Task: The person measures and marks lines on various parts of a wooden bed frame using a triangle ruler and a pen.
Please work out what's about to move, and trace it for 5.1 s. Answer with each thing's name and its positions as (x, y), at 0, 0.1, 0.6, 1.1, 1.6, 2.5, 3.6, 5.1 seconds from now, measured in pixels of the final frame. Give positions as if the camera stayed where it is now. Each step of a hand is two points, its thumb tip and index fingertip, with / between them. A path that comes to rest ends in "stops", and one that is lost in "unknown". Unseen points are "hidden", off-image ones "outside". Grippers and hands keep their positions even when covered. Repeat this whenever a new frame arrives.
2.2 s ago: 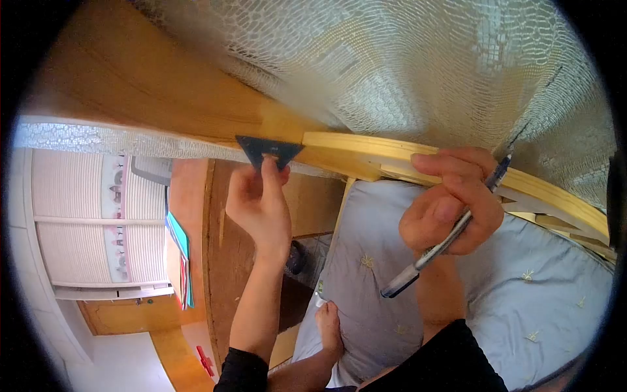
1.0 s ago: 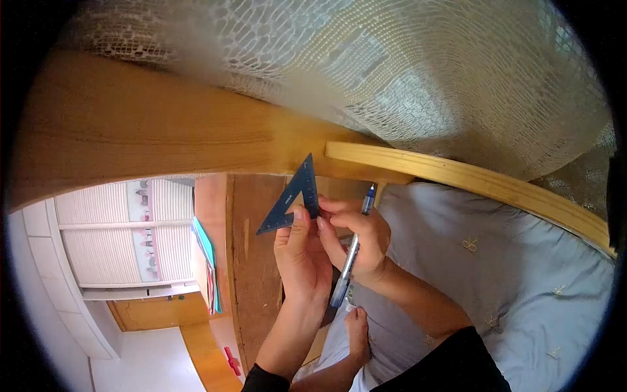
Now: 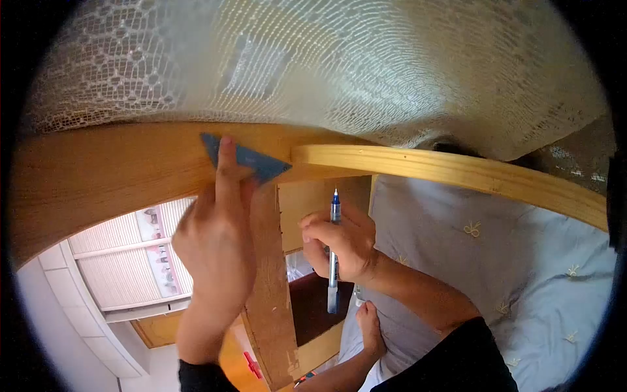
dark blue triangle ruler: (242, 164) (245, 158) (270, 148) (274, 147) (270, 143) (274, 147) (275, 140) (277, 139)
blue and silver pen: (334, 252) (331, 255) (326, 247) (323, 244) (320, 243) (322, 242) (334, 224) (331, 217)
left hand: (248, 184)/(231, 142) (244, 179)/(231, 139) (251, 151)/(266, 115) (261, 150)/(271, 123) (261, 148)/(271, 115) (266, 149)/(273, 127) (257, 138)/(275, 111) (257, 137)/(278, 107)
right hand: (308, 235)/(309, 227) (304, 239)/(306, 231) (306, 226)/(308, 222) (303, 233)/(305, 215) (300, 232)/(301, 214) (304, 230)/(306, 215) (291, 200)/(296, 177) (285, 191)/(295, 169)

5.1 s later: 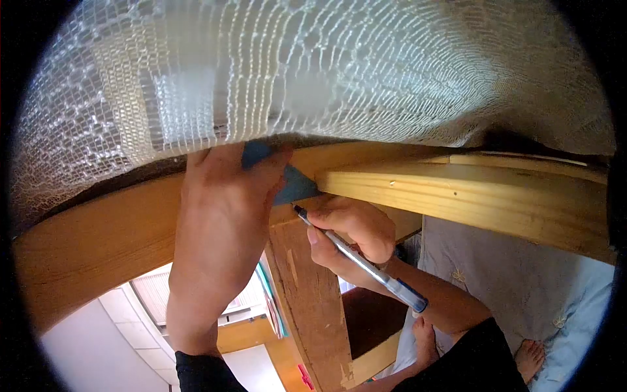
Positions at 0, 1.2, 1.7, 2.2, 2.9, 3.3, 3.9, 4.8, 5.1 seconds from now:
dark blue triangle ruler: (288, 182) (286, 222) (318, 254) (304, 218) (299, 202) stops
blue and silver pen: (359, 259) (391, 276) (387, 282) (364, 298) (340, 280) (345, 278) (347, 276) (346, 283) (345, 284)
left hand: (266, 183)/(281, 147) (266, 220)/(251, 210) (298, 264)/(289, 263) (301, 241)/(282, 264) (299, 239)/(313, 236) (307, 236)/(321, 241) (303, 236)/(323, 240) (303, 239)/(318, 242) (300, 240)/(316, 239)
right hand: (309, 232)/(312, 213) (346, 247)/(348, 231) (339, 257)/(349, 242) (316, 277)/(311, 260) (314, 251)/(307, 235) (317, 252)/(308, 237) (318, 249)/(311, 235) stops

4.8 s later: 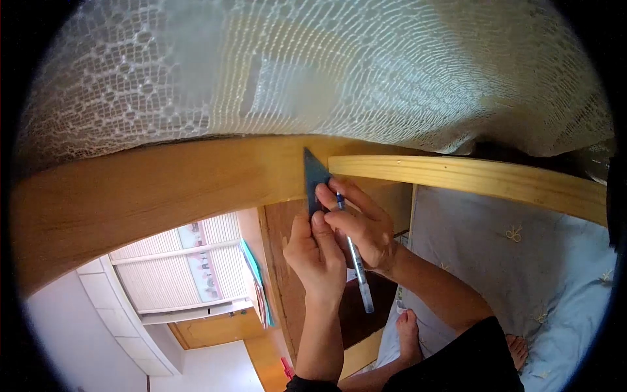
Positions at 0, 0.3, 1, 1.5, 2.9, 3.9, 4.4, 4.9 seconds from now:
dark blue triangle ruler: (315, 180) (316, 182) (316, 178) (316, 177) (286, 173) (304, 173) stops
blue and silver pen: (355, 253) (354, 254) (350, 253) (349, 252) (358, 272) (362, 249) stops
left hand: (317, 212)/(329, 217) (315, 213)/(328, 214) (315, 206)/(326, 223) (314, 207)/(328, 210) (259, 185)/(260, 165) (288, 196)/(303, 159) (286, 199)/(304, 159) (287, 204)/(306, 160)
right hand: (326, 225)/(325, 211) (328, 226)/(328, 211) (326, 224)/(326, 208) (327, 224)/(325, 207) (326, 240)/(326, 233) (344, 214)/(345, 210) (333, 222)/(338, 209) (337, 219)/(341, 208)

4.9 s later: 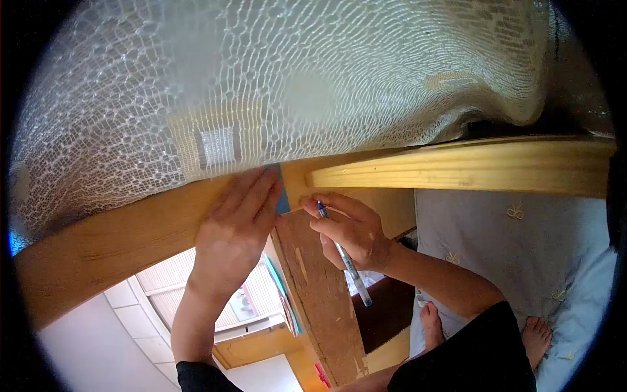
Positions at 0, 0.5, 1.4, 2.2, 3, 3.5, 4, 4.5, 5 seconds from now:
dark blue triangle ruler: (279, 193) (279, 193) (278, 191) (278, 191) (279, 191) (279, 191) (280, 194) (262, 220) (265, 246)
blue and silver pen: (344, 253) (350, 248) (322, 213) (323, 212) (342, 219) (347, 230) (360, 243) (363, 251) (353, 288)
left hand: (270, 220)/(276, 182) (270, 218)/(274, 183) (272, 213)/(274, 180) (272, 212)/(274, 179) (273, 213)/(276, 182) (272, 216)/(275, 182) (273, 218)/(276, 184) (265, 251)/(261, 232) (260, 267)/(267, 251)
right hand: (319, 227)/(314, 217) (321, 225)/(314, 214) (307, 201)/(297, 176) (303, 204)/(297, 174) (314, 205)/(307, 190) (318, 217)/(311, 205) (333, 223)/(318, 217) (347, 233)/(332, 226) (314, 266)/(315, 264)

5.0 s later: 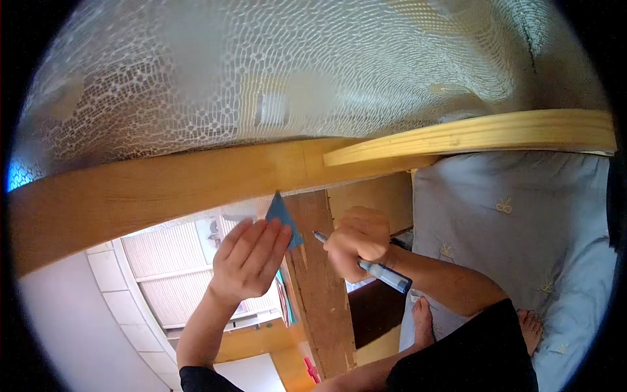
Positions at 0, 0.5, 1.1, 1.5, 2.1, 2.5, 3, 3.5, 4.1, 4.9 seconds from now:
dark blue triangle ruler: (281, 221) (307, 257) (337, 206) (342, 173) (315, 177) (311, 180) stops
blue and silver pen: (363, 263) (338, 327) (324, 336) (399, 226) (337, 177) stops
left hand: (274, 243)/(284, 226) (304, 272)/(308, 253) (325, 212)/(327, 203) (331, 180)/(328, 173) (313, 175)/(312, 176) (333, 178)/(304, 181) (355, 177)/(306, 182) (356, 177)/(307, 179) (357, 179)/(307, 179) (373, 176)/(317, 169)
right hand: (328, 240)/(328, 240) (319, 325)/(305, 323) (323, 347)/(316, 333) (383, 207)/(373, 198) (317, 177)/(318, 165) (312, 178)/(315, 163) (314, 178)/(315, 161) (313, 176)/(316, 161) (314, 175)/(314, 161) (318, 180)/(316, 167)

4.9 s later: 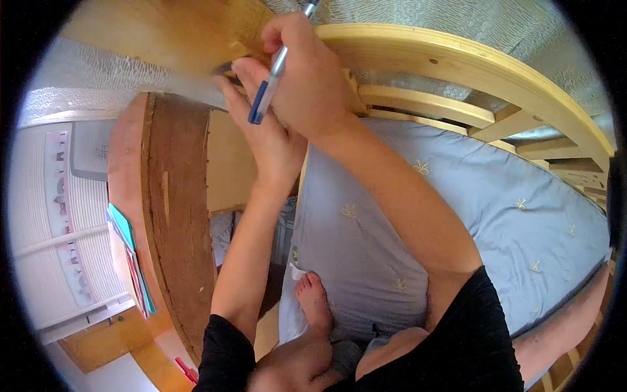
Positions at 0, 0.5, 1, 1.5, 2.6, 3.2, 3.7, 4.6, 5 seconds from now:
dark blue triangle ruler: (229, 71) (225, 75) (245, 79) (241, 78) (226, 71) (226, 71) (230, 69) (241, 61) (223, 72)
blue and silver pen: (280, 59) (285, 59) (295, 56) (302, 69) (290, 57) (292, 59) (295, 58) (286, 123) (231, 142)
left hand: (297, 98)/(245, 58) (288, 97)/(238, 67) (246, 80)/(232, 82) (254, 97)/(241, 81) (296, 89)/(239, 60) (296, 90)/(237, 62) (298, 87)/(243, 60) (293, 82)/(235, 65) (254, 97)/(226, 65)
right hand: (251, 62)/(270, 35) (244, 61)/(270, 44) (248, 60)/(274, 48) (250, 66)/(279, 49) (237, 61)/(273, 37) (241, 60)/(271, 38) (245, 59)/(272, 39) (258, 127)/(268, 123) (216, 143)/(207, 119)

